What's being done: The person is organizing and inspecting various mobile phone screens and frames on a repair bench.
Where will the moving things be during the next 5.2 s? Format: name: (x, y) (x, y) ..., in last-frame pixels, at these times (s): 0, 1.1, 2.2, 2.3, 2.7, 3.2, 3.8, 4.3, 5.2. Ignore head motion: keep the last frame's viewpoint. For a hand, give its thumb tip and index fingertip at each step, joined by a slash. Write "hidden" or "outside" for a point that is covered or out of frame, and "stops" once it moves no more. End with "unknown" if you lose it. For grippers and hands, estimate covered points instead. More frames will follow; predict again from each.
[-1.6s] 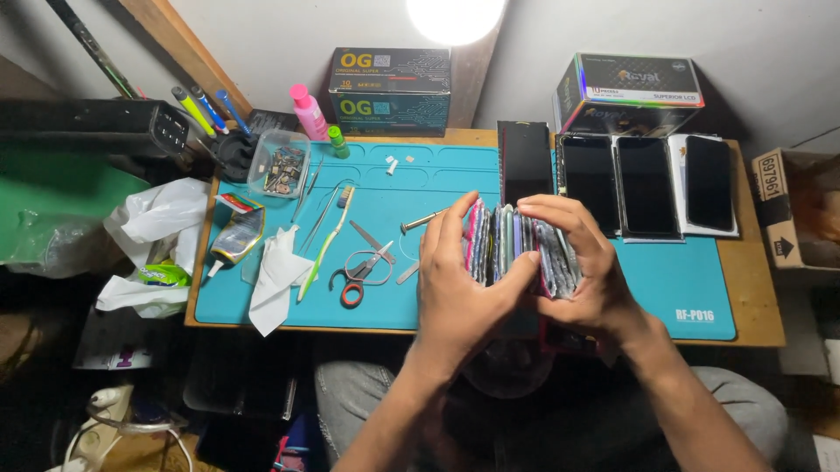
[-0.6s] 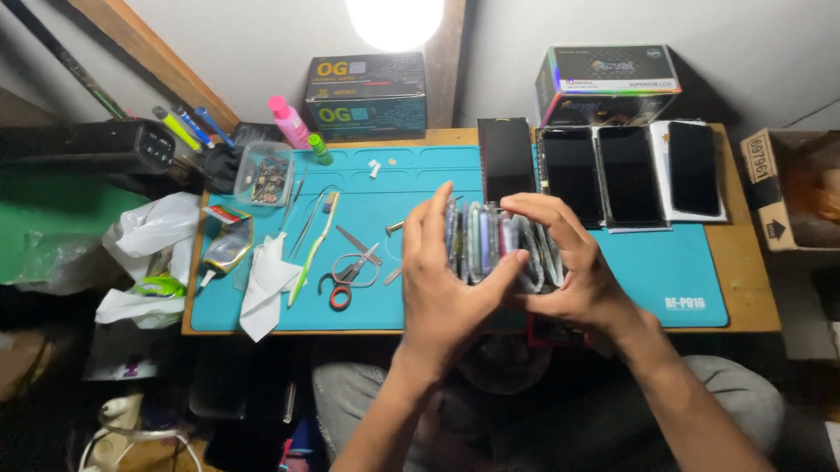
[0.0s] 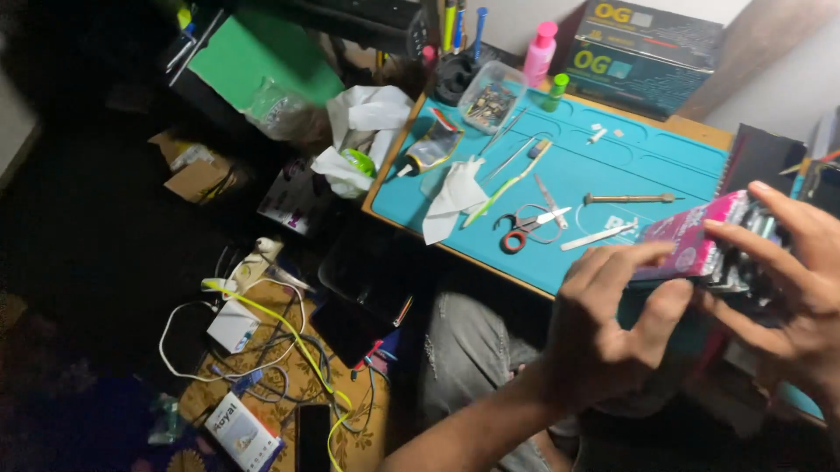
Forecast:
stack of packaged phone screens with pink and black outer sleeves: (715, 246) (711, 258) (711, 257) (710, 257) (702, 253) (699, 251) (702, 255) (706, 256) (692, 247)
left hand: (665, 284)/(664, 254) (394, 286)/(371, 254) (370, 277)/(367, 261) (376, 280)/(372, 267) (378, 279)/(377, 267) (398, 291)/(383, 254) (401, 290)/(378, 248) (402, 289)/(382, 246) (407, 286)/(379, 240)
right hand: (705, 294)/(719, 221) (543, 378)/(533, 366) (542, 371)/(542, 368) (536, 371)/(541, 367) (521, 371)/(536, 365) (522, 371)/(531, 366) (551, 380)/(535, 370) (538, 374)/(537, 368) (511, 369)/(526, 361)

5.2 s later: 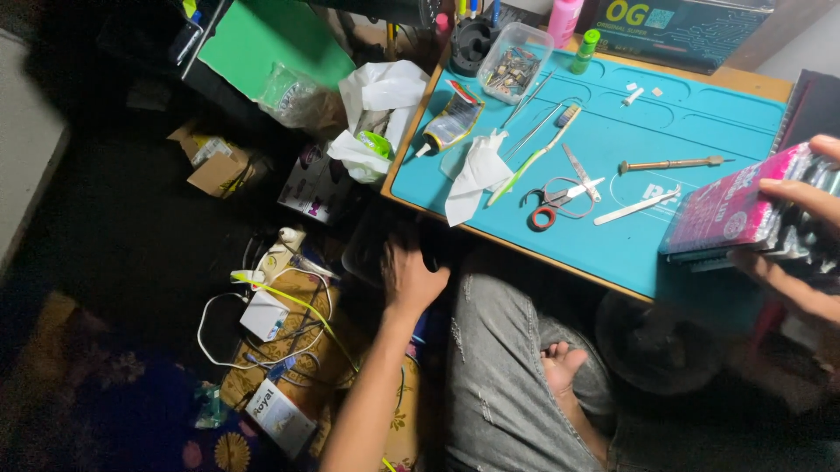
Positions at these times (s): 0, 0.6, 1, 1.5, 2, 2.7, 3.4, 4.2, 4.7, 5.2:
stack of packaged phone screens with pink and black outer sleeves: (748, 210) (830, 213) outside outside outside outside outside outside outside outside
left hand: (442, 266)/(410, 220) (722, 226)/(705, 169) outside/(834, 118) outside outside outside outside outside outside/(808, 119) (837, 221)/(787, 119)
right hand: (549, 347)/(564, 338) (782, 252)/(816, 178) (791, 277)/outside (837, 263)/outside (833, 280)/outside outside outside outside outside (837, 269)/outside

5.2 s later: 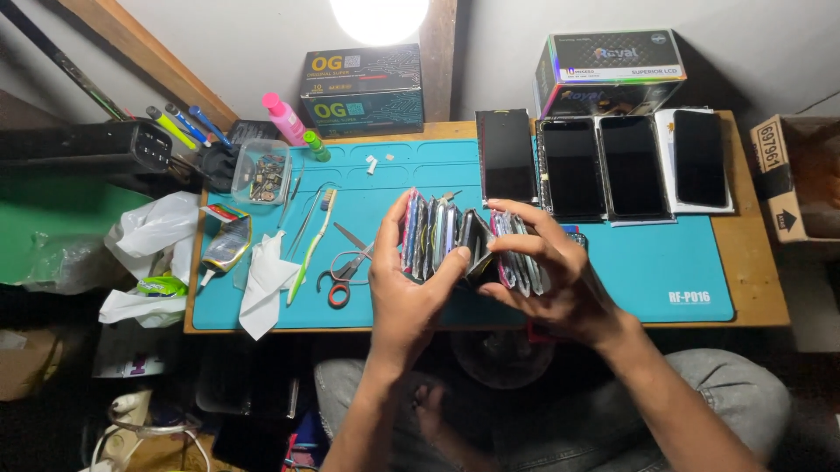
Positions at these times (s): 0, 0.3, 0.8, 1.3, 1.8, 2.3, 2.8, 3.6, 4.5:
stack of packaged phone screens with pink and black outer sleeves: (472, 244) (470, 243) (470, 242) (493, 242) stops
left hand: (461, 255)/(407, 192) (461, 256)/(408, 192) (464, 253)/(409, 191) (480, 249)/(438, 191) (483, 251)/(452, 200) (473, 248)/(449, 201) (469, 246)/(453, 206) (478, 254)/(453, 214) (469, 252)/(446, 211)
right hand: (481, 286)/(484, 247) (485, 285)/(474, 261) (481, 285)/(480, 256) (489, 293)/(504, 224) (486, 288)/(485, 230) (497, 283)/(492, 242) (495, 283)/(477, 240) (493, 282)/(481, 241) (488, 285)/(492, 227)

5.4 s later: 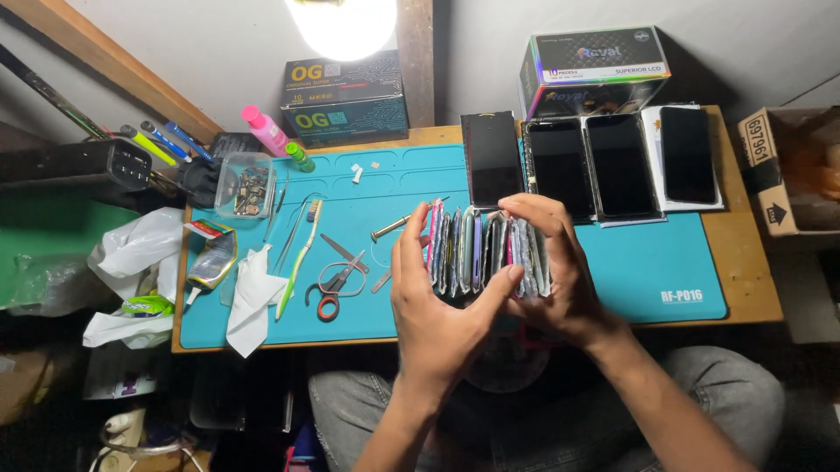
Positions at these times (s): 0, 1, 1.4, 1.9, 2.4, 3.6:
stack of packaged phone screens with pink and black outer sleeves: (486, 254) (494, 252) (510, 255) (467, 264) (458, 285) (522, 273)
left hand: (514, 271)/(420, 201) (513, 268)/(423, 204) (493, 317)/(450, 231) (487, 327)/(411, 248) (468, 351)/(409, 262) (591, 367)/(556, 276)
right hand: (480, 285)/(508, 204) (497, 296)/(537, 201) (521, 313)/(529, 206) (439, 323)/(498, 215) (459, 315)/(474, 231) (561, 328)/(548, 306)

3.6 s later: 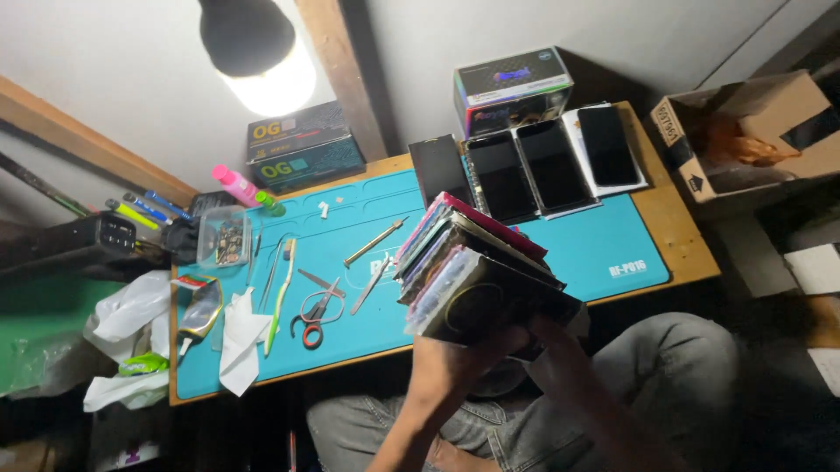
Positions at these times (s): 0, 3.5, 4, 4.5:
stack of packaged phone screens with pink and black outer sleeves: (479, 273) outside stops
right hand: (531, 320)/(517, 303) outside outside outside

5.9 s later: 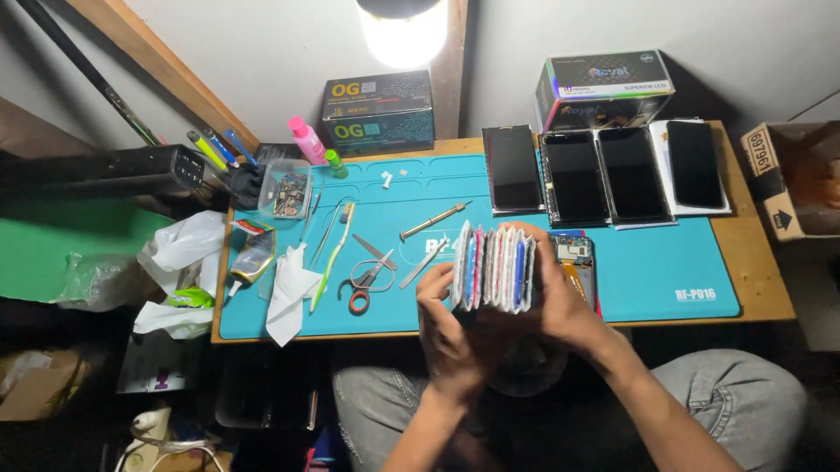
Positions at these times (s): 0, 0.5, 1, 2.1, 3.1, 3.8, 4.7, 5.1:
stack of phone screens in mostly white sleeves: (493, 269) (492, 268) (492, 268) (489, 270) (490, 267) (499, 266) (495, 268) (475, 261)
left hand: (520, 314)/(452, 276) (476, 321)/(456, 226) (475, 316)/(463, 218) (481, 320)/(471, 229) (477, 309)/(479, 213) (511, 309)/(511, 247) (500, 301)/(506, 249) (500, 305)/(498, 253)
right hand: (482, 319)/(508, 230) (495, 328)/(502, 223) (494, 326)/(504, 222) (486, 308)/(477, 263) (488, 307)/(489, 250) (493, 331)/(516, 221) (507, 329)/(526, 225) (516, 333)/(572, 242)

